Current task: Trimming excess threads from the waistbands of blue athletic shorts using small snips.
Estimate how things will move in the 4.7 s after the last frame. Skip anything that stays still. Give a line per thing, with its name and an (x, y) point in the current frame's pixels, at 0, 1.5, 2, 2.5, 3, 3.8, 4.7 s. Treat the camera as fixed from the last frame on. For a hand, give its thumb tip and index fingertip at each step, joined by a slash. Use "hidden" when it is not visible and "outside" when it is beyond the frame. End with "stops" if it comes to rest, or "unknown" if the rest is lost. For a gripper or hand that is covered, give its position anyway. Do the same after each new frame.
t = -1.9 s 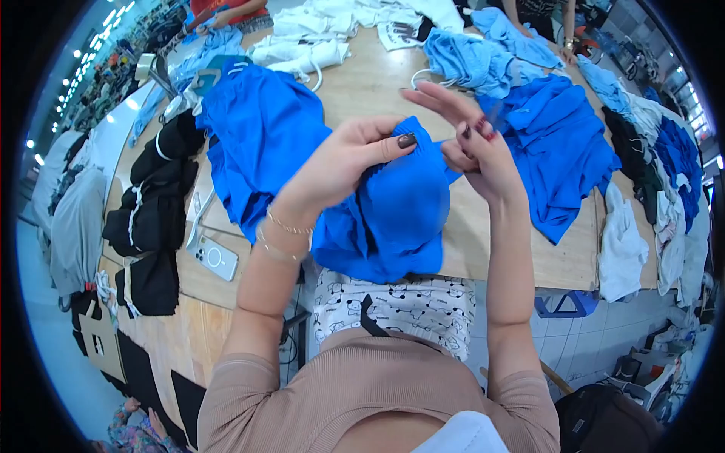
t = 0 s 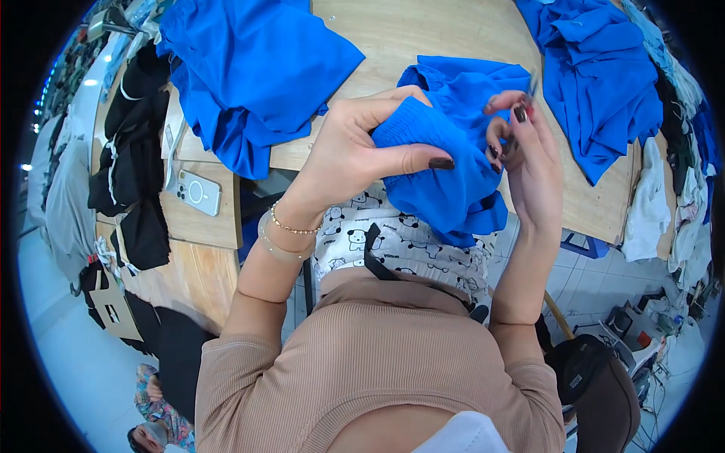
red thread snips: (524, 111) (483, 163) (504, 161) (486, 159) (489, 160) (482, 155) (509, 132)
left hand: (437, 173)/(438, 149) (426, 148)/(436, 133) (424, 144)/(437, 130) (424, 139)/(436, 126) (418, 141)/(438, 127) (423, 142)/(438, 128) (437, 153)/(440, 137)
right hand: (509, 112)/(491, 104) (469, 174)/(472, 157) (488, 172)/(486, 156) (476, 167)/(473, 157) (479, 169)/(478, 154) (466, 168)/(470, 151) (485, 136)/(489, 127)

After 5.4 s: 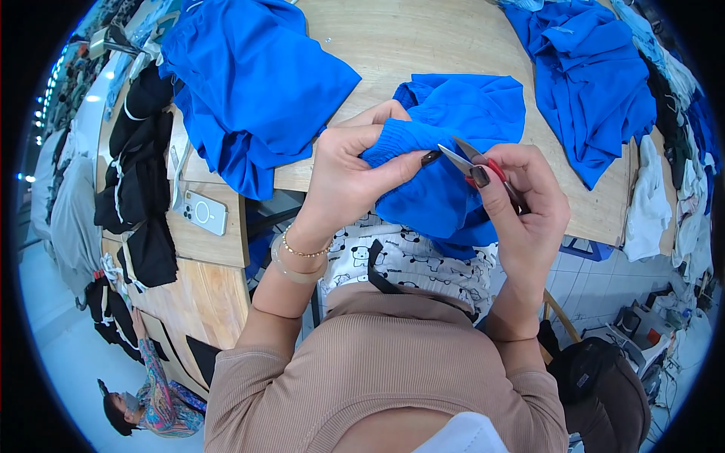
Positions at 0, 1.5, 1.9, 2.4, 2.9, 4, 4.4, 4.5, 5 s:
red thread snips: (483, 170) (483, 167) (478, 171) (486, 172) (484, 171) (492, 154) (496, 173) (492, 171) (484, 168)
right hand: (479, 173)/(485, 161) (478, 166)/(484, 157) (474, 172)/(482, 156) (487, 169)/(489, 161) (479, 171)/(485, 157) (453, 162)/(470, 152) (488, 174)/(492, 163) (486, 174)/(489, 167) (477, 171)/(482, 164)

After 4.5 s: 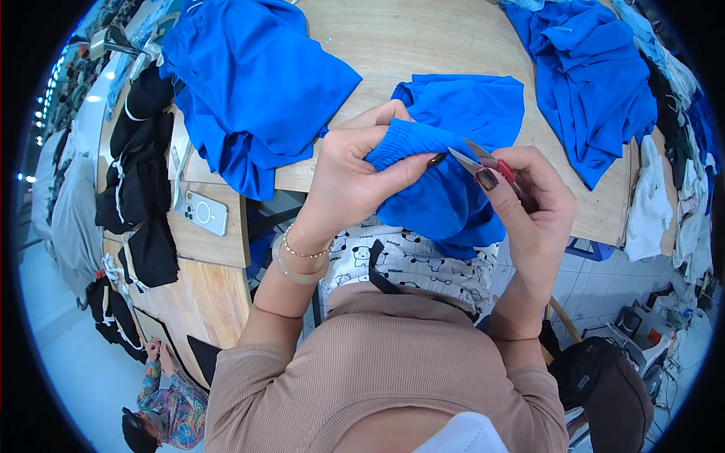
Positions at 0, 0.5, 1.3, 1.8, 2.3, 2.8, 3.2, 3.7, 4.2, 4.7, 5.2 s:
red thread snips: (492, 172) (483, 169) (480, 165) (497, 172) (485, 164) (484, 165) (478, 163) (514, 171) (475, 154) (475, 151) (495, 144)
left hand: (429, 161)/(435, 147) (428, 160)/(431, 146) (425, 157)/(431, 144) (430, 164)/(437, 149) (421, 157)/(430, 143) (424, 153)/(433, 140) (427, 158)/(434, 148) (424, 150)/(434, 138) (419, 134)/(430, 111) (427, 137)/(432, 114) (437, 154)/(441, 139)
right hand: (485, 175)/(489, 168) (477, 172)/(482, 165) (471, 165)/(477, 164) (486, 170)/(493, 158) (480, 166)/(485, 163) (476, 166)/(481, 163) (467, 166)/(473, 160) (514, 178)/(515, 160) (475, 162)/(467, 149) (467, 155)/(474, 138) (466, 142)/(466, 131)

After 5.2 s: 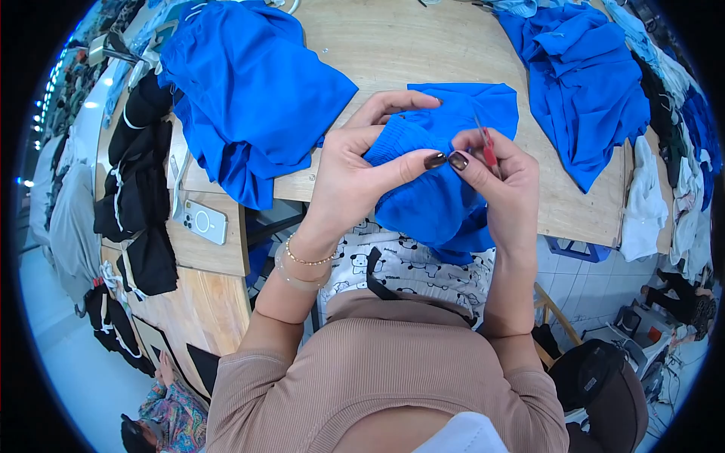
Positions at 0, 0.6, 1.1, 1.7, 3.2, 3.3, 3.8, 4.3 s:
red thread snips: (488, 152) (485, 183) (472, 183) (477, 180) (500, 175) (495, 161) (472, 178) (467, 176)
left hand: (432, 163)/(436, 148) (422, 168)/(433, 153) (421, 170)/(430, 155) (419, 172)/(425, 158) (430, 190)/(438, 170) (428, 181)/(434, 164) (422, 167)/(426, 152) (423, 169)/(427, 155)
right hand: (460, 150)/(460, 140) (481, 183)/(476, 182) (466, 181)/(464, 186) (468, 178)/(470, 180) (461, 176)/(465, 159) (472, 174)/(481, 149) (464, 183)/(463, 181) (458, 184)/(458, 172)

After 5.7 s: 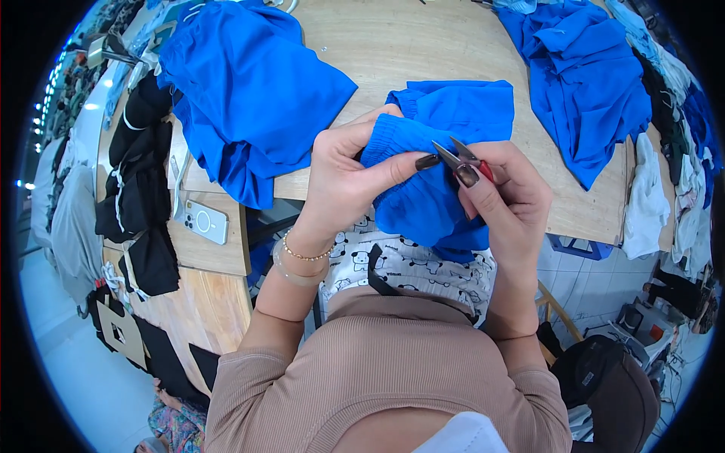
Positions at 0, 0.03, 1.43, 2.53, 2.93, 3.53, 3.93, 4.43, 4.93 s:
red thread snips: (469, 169) (468, 168) (477, 171) (510, 171) (497, 177) (478, 178) (474, 178) (470, 181) (494, 187)
left hand: (424, 165)/(427, 150) (424, 165)/(426, 150) (420, 165)/(424, 150) (433, 195)/(441, 176) (432, 174)/(439, 156) (430, 170)/(438, 154) (426, 170)/(434, 151) (432, 181)/(438, 157) (448, 178)/(459, 155)
right hand: (459, 178)/(458, 158) (459, 177)/(457, 157) (468, 177)/(465, 165) (466, 170)/(472, 156) (496, 180)/(492, 169) (474, 179)/(470, 174) (470, 181)/(467, 176) (465, 183)/(464, 172) (507, 186)/(494, 168)

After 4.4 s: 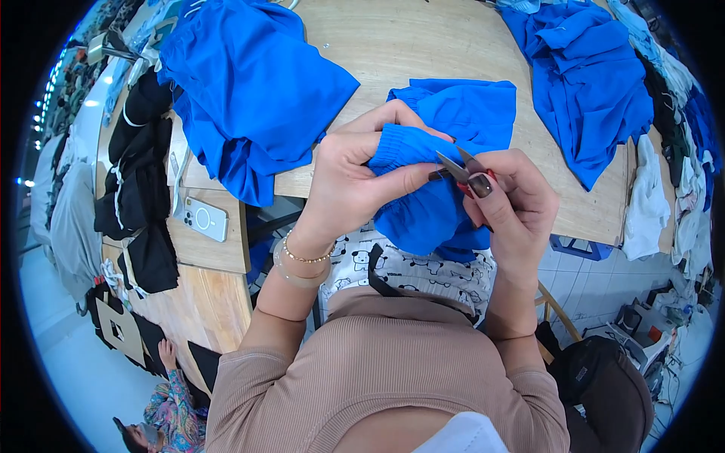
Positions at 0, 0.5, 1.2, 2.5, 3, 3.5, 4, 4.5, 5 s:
red thread snips: (473, 180) (498, 187) (517, 159) (482, 174) (478, 170) (477, 168) (475, 168) (519, 158) (501, 160)
left hand: (436, 179)/(441, 155) (452, 177)/(463, 154) (434, 148)/(439, 134) (435, 159)/(440, 141) (433, 159)/(438, 141) (433, 156)/(439, 139) (429, 157)/(436, 140) (430, 166)/(438, 151) (437, 180)/(446, 161)
right hand: (469, 182)/(467, 171) (511, 186)/(498, 168) (510, 168)/(517, 144) (475, 181)/(476, 169) (470, 178)/(470, 165) (470, 176)/(471, 164) (467, 174)/(469, 165) (477, 160)/(490, 133) (475, 169)/(483, 148)

